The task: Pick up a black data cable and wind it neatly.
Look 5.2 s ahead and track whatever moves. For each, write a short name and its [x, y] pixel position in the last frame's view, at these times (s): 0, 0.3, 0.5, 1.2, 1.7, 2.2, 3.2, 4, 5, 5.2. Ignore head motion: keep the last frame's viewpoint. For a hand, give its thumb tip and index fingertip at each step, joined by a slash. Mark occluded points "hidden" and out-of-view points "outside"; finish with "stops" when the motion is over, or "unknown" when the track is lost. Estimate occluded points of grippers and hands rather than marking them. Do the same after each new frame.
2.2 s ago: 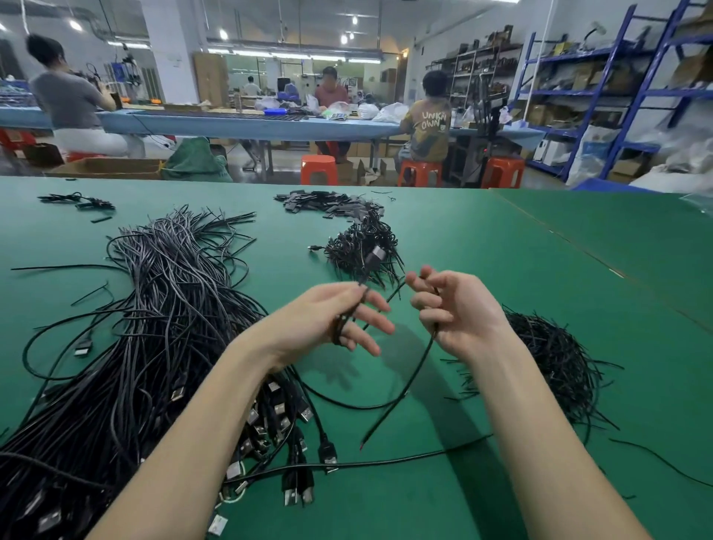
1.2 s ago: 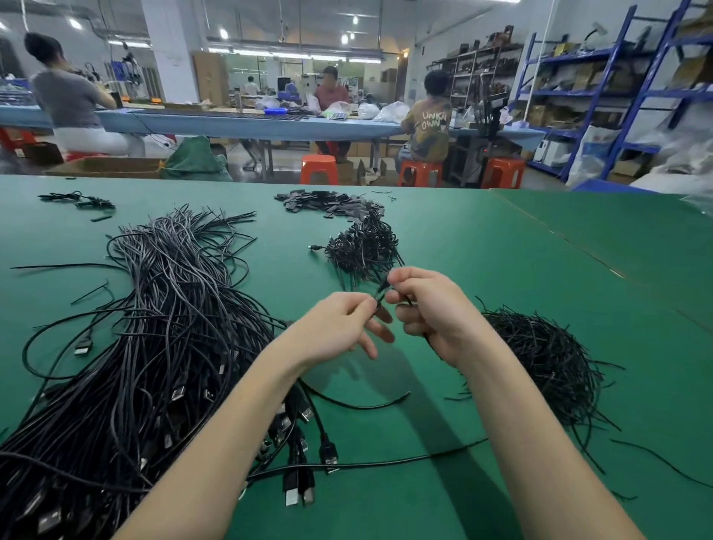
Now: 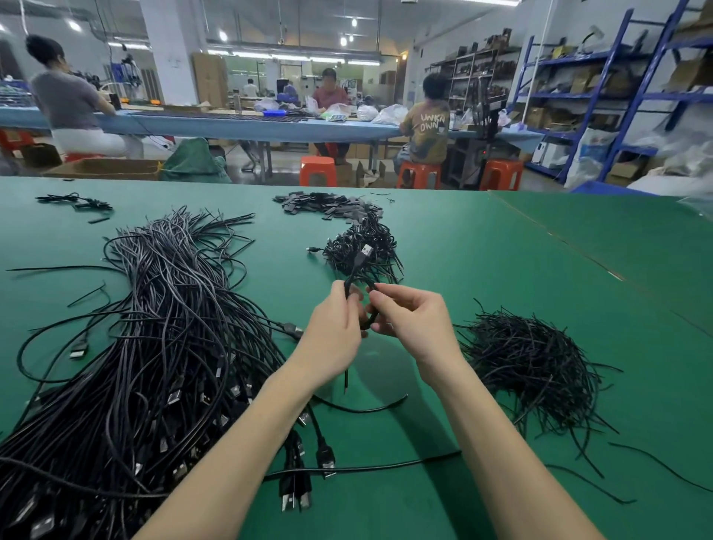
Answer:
black USB data cable: [361, 295] [364, 280] [379, 301] [359, 299] [361, 299] [366, 306] [393, 318] [342, 308] [353, 307] [362, 295]
black twist tie: hidden hidden hidden hidden [422, 283] [365, 309] [396, 310] [355, 293] [359, 294] [370, 301]
left hand: [352, 292]/[357, 305] [351, 304]/[361, 308] [373, 310]/[378, 314] [348, 306]/[346, 307] [349, 305]/[348, 308] [354, 309]/[352, 311] [387, 310]/[375, 317] [357, 302]/[356, 305] [355, 296]/[356, 292] [363, 302]/[357, 285]
right hand: [371, 295]/[370, 288] [356, 290]/[361, 282] [375, 279]/[375, 297] [449, 358]/[441, 356] [422, 288]/[420, 286] [373, 307]/[369, 305] [401, 314]/[397, 312] [360, 295]/[357, 298] [364, 293]/[364, 299] [369, 302]/[375, 305]

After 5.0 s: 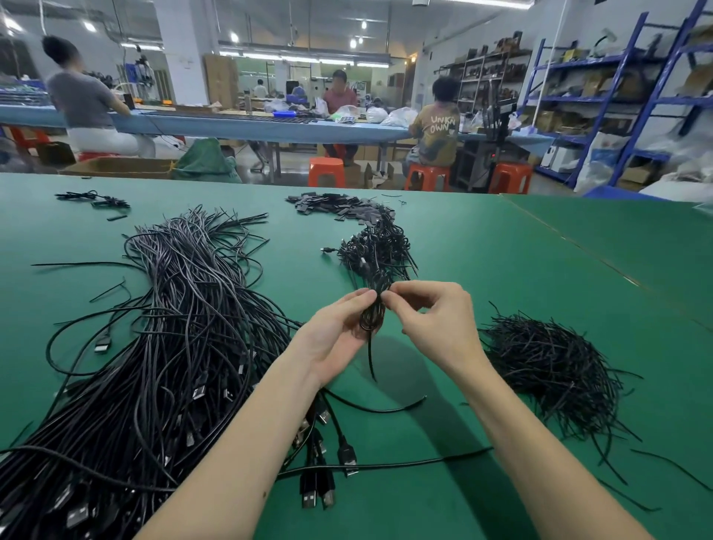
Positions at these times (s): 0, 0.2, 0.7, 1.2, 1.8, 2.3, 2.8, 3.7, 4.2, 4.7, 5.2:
black USB data cable: [373, 307] [383, 296] [372, 305] [367, 301] [377, 301] [367, 307] [364, 303] [371, 309] [362, 307] [367, 304] [373, 269]
left hand: [376, 297]/[376, 293] [384, 303]/[377, 286] [377, 298]/[378, 286] [375, 291]/[373, 280] [384, 294]/[380, 280] [378, 297]/[376, 289] [372, 294]/[371, 286] [375, 298]/[368, 288] [369, 299]/[367, 296] [372, 295]/[365, 285] [347, 293]/[353, 298]
right hand: [384, 294]/[384, 299] [389, 303]/[396, 306] [386, 300]/[384, 296] [392, 296]/[389, 281] [386, 300]/[394, 303] [385, 303]/[388, 295] [376, 300]/[386, 285] [378, 307]/[385, 310] [376, 310]/[376, 299] [371, 304]/[373, 306] [372, 262]/[384, 254]

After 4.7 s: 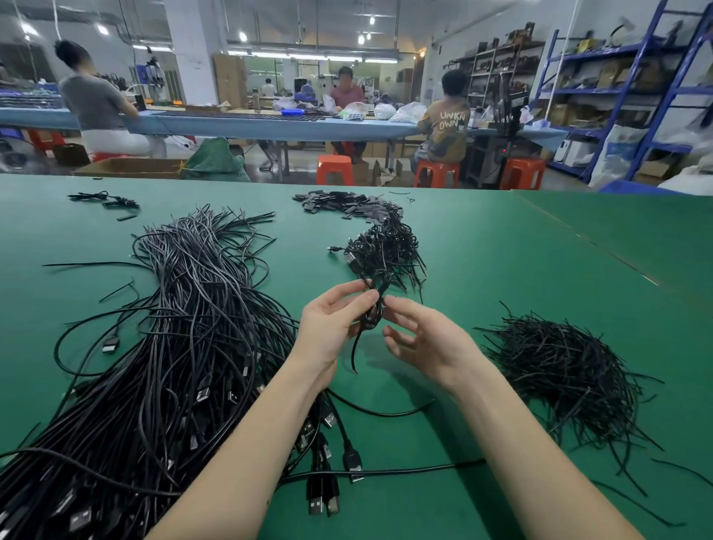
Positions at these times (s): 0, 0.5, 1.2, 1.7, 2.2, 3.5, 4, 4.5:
black USB data cable: [373, 305] [380, 268] [386, 242] hidden hidden hidden hidden hidden
black USB data cable: hidden hidden hidden hidden hidden [362, 241] [367, 302] [424, 310]
left hand: [379, 296]/[372, 285] [354, 293]/[360, 298] [361, 300]/[366, 308] [355, 297]/[362, 306] [323, 269]/[332, 295] [363, 243]/[373, 279] [323, 243]/[336, 257] [307, 249]/[321, 264]
right hand: [378, 304]/[380, 307] [379, 261]/[391, 253] [391, 238]/[394, 228] [379, 271]/[374, 274] [317, 348]/[307, 336] [338, 336]/[325, 316] [359, 319]/[383, 348] [469, 323]/[436, 327]

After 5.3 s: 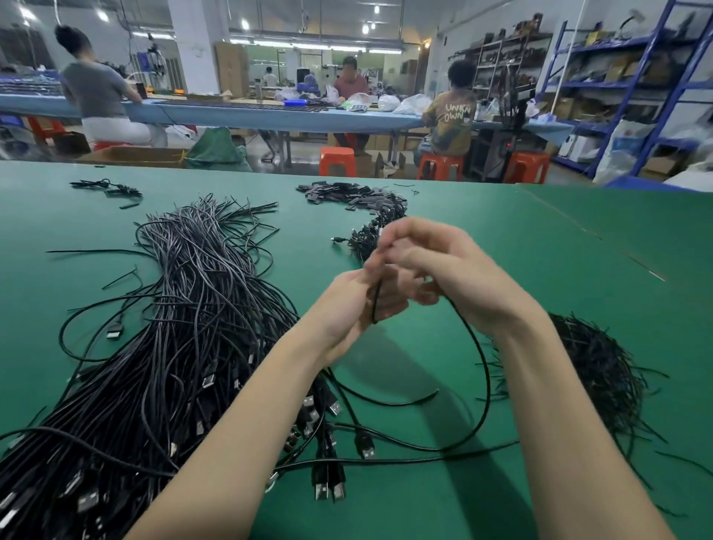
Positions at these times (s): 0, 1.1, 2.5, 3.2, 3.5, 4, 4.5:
black USB data cable: [451, 306] [360, 283] [347, 282] [378, 285] [376, 277] stops
left hand: [386, 264]/[417, 279] [351, 246]/[386, 246] [332, 255]/[351, 257] [358, 252]/[374, 286] [367, 263]/[383, 273] [368, 260]/[373, 279] [368, 281]/[377, 287]
right hand: [390, 258]/[380, 249] [396, 347]/[388, 342] [387, 325]/[368, 326] [377, 278]/[382, 280] [384, 269]/[386, 267] [390, 279]/[388, 273] [373, 260]/[377, 264]

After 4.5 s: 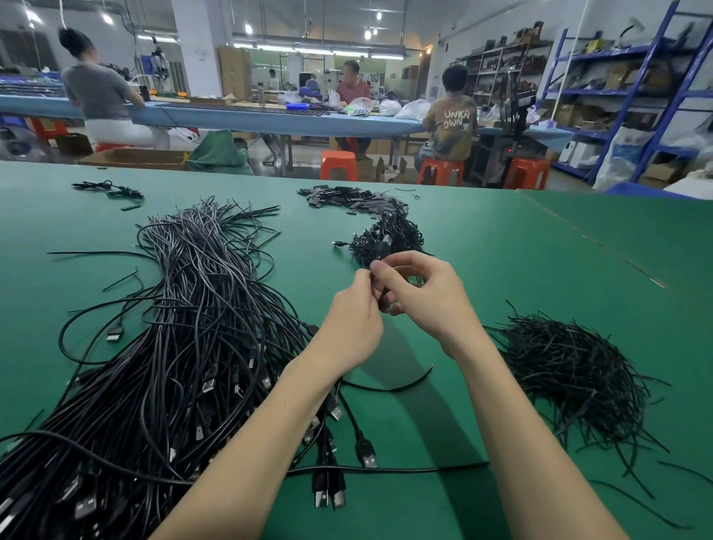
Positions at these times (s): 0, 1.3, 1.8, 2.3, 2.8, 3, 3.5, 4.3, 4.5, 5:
black USB data cable: [378, 278] [382, 288] [380, 289] [383, 289] [385, 292] [385, 295] [382, 300] [384, 283] [390, 286] [420, 306]
black twist tie: hidden hidden hidden hidden [478, 370] [469, 339] [384, 297] [385, 296] [397, 293] [405, 295]
left hand: [370, 286]/[378, 292] [369, 309]/[372, 301] [365, 308]/[369, 301] [368, 310]/[371, 303] [371, 312]/[375, 304] [371, 314]/[376, 306] [372, 304]/[376, 303] [372, 283]/[372, 294] [382, 284]/[379, 295] [411, 308]/[400, 314]
right hand: [375, 266]/[379, 269] [483, 343]/[469, 345] [498, 365]/[476, 361] [483, 362]/[475, 346] [495, 372]/[489, 367] [482, 346]/[477, 349] [388, 291]/[386, 293] [388, 295]/[400, 290] [398, 297]/[404, 290] [422, 297]/[410, 287]

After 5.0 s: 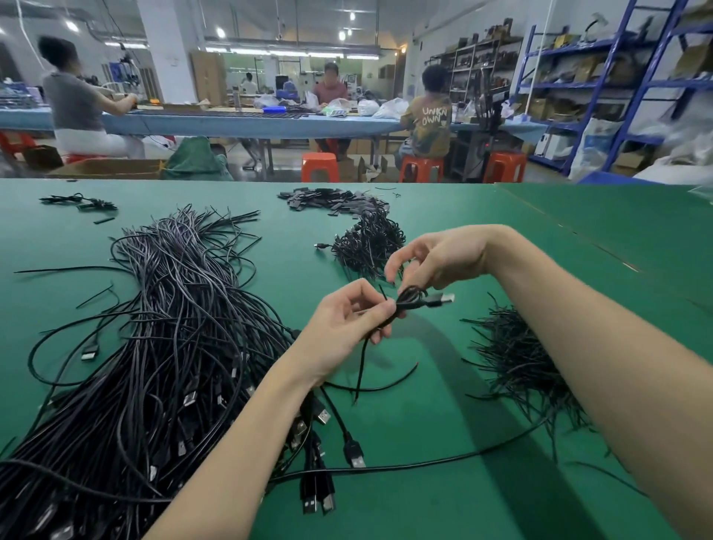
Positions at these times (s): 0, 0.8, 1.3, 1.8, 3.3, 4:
black USB data cable: [401, 304] [337, 297] [347, 297] [355, 299] [363, 285] [358, 288]
black twist tie: [387, 294] [351, 284] [361, 283] [361, 289] [368, 287] [365, 281]
left hand: [393, 307]/[382, 313] [350, 292]/[349, 293] [364, 294]/[354, 289] [358, 284]/[360, 280] [362, 286]/[362, 268] [356, 283]/[355, 265]
right hand: [404, 294]/[391, 285] [364, 292]/[355, 281] [365, 285]/[365, 282] [364, 293]/[368, 287] [369, 289]/[374, 291] [368, 283]/[370, 287]

